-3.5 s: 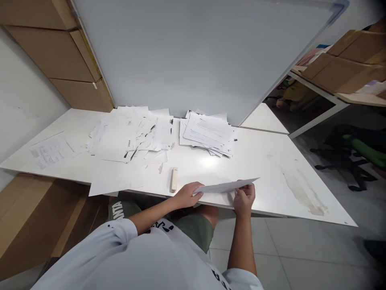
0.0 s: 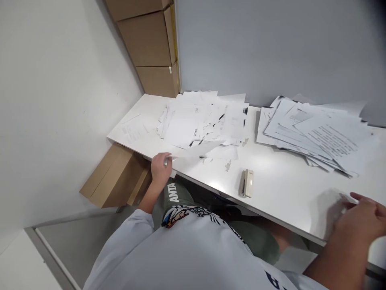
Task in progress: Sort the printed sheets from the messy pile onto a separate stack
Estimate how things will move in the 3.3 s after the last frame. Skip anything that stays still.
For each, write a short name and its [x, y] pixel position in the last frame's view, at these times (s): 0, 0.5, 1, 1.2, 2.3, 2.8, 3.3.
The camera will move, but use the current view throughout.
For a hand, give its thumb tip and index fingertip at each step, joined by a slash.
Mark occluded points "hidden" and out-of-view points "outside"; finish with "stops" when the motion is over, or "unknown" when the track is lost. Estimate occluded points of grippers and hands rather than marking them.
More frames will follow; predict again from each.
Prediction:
printed sheets with dense paragraphs: [190, 151] [182, 124] [184, 133] [199, 147] [211, 173] [276, 231] [288, 239]
left hand: [168, 157]/[170, 155] [170, 134]/[168, 134] [171, 140]/[168, 130] [176, 153]/[179, 141] [176, 165]/[174, 158] [226, 196]/[226, 188] [249, 203]/[253, 196]

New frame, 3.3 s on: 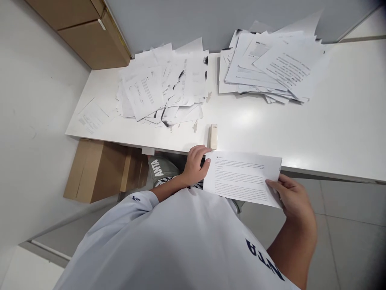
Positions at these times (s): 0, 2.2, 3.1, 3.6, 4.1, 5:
printed sheets with dense paragraphs: [242, 177] [277, 73] stops
printed form sheets with short text and signature: [145, 93] [145, 93] [174, 136] [185, 140] [181, 143] [161, 149]
left hand: [208, 159]/[212, 152] [206, 128]/[213, 122] [177, 157]/[181, 149] [157, 154]/[152, 139] [155, 153]/[152, 145] [146, 156]/[142, 155]

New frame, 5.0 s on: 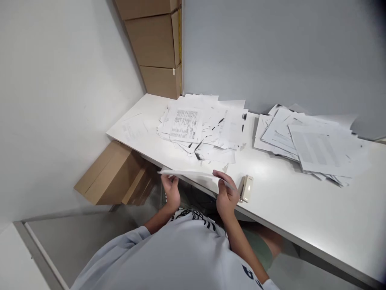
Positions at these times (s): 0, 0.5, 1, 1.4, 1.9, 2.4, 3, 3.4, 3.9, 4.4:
printed form sheets with short text and signature: [193, 175] [196, 164] [196, 172] [206, 178] [248, 223] [265, 237] [264, 234] [267, 233] [266, 233] [271, 229]
left hand: [176, 176]/[171, 174] [163, 157]/[169, 154] [168, 155]/[172, 157] [171, 161]/[174, 169] [201, 181]/[202, 169] [200, 178]/[212, 167] [201, 177]/[212, 167] [200, 179]/[213, 166] [200, 178]/[213, 166] [233, 189]/[242, 178]
right hand: [220, 181]/[215, 174] [215, 172]/[214, 167] [213, 178]/[213, 172] [224, 191]/[224, 184] [275, 242]/[272, 233] [295, 259]/[290, 247] [297, 258]/[293, 248] [298, 257]/[294, 247] [298, 258]/[293, 248] [302, 253]/[297, 244]

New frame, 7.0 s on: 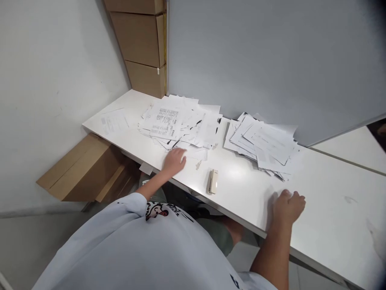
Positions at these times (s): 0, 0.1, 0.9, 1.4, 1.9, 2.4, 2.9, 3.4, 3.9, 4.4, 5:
printed sheets with table: [166, 122] [166, 122] [165, 127] [179, 131] [182, 143] [163, 157] [158, 165] [193, 169] [178, 158] [179, 175] [236, 219]
left hand: [184, 156]/[186, 150] [175, 144]/[173, 135] [173, 142]/[167, 127] [171, 147]/[177, 136] [166, 156]/[168, 147] [143, 172]/[140, 166] [156, 172]/[157, 164] [160, 160]/[160, 154] [161, 154]/[161, 149] [164, 166]/[163, 163] [220, 194]/[225, 177]
right hand: [286, 190]/[293, 188] [285, 191]/[291, 190] [279, 194]/[279, 192] [280, 193]/[281, 190] [190, 155]/[191, 151] [169, 173]/[169, 164] [188, 176]/[195, 170] [205, 177]/[215, 174] [188, 170]/[193, 165] [200, 193]/[196, 191] [253, 233]/[250, 226]

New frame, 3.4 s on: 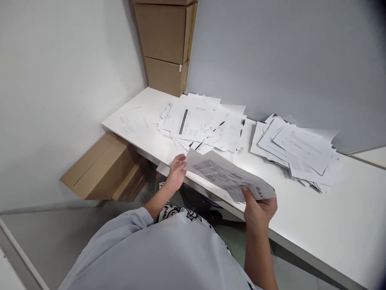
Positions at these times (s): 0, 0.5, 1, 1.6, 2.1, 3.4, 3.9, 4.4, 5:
printed sheets with table: [228, 176] [206, 161] [208, 180] [269, 232] [268, 231] [311, 150] stops
printed sheets with black stripe: [189, 122] [189, 122] [189, 122] [189, 122] [189, 122] [189, 122] [193, 122] [202, 132] [200, 162]
left hand: [188, 163]/[185, 157] [188, 156]/[185, 151] [191, 169]/[189, 166] [253, 204]/[259, 185] [257, 210]/[266, 194] [185, 202]/[190, 189] [184, 139]/[186, 129] [186, 143]/[191, 133] [183, 177]/[191, 166]
right hand: [241, 186]/[250, 182] [217, 175]/[220, 169] [234, 202]/[226, 198] [291, 248]/[285, 239] [289, 248]/[281, 240] unknown

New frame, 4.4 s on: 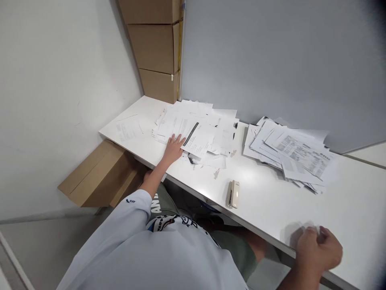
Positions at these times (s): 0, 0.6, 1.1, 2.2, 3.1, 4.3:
printed sheets with black stripe: [195, 137] [194, 167] [180, 180] [184, 170] [193, 164] [257, 224]
left hand: [180, 148]/[185, 138] [177, 182]/[184, 170] [162, 182]/[166, 176] [167, 168]/[170, 159] [181, 150]/[177, 134] [236, 197]/[248, 189]
right hand: [306, 226]/[319, 220] [286, 229]/[288, 219] [197, 191]/[192, 193] [207, 193]/[200, 190] [215, 180]/[210, 179] [290, 243]/[278, 236]

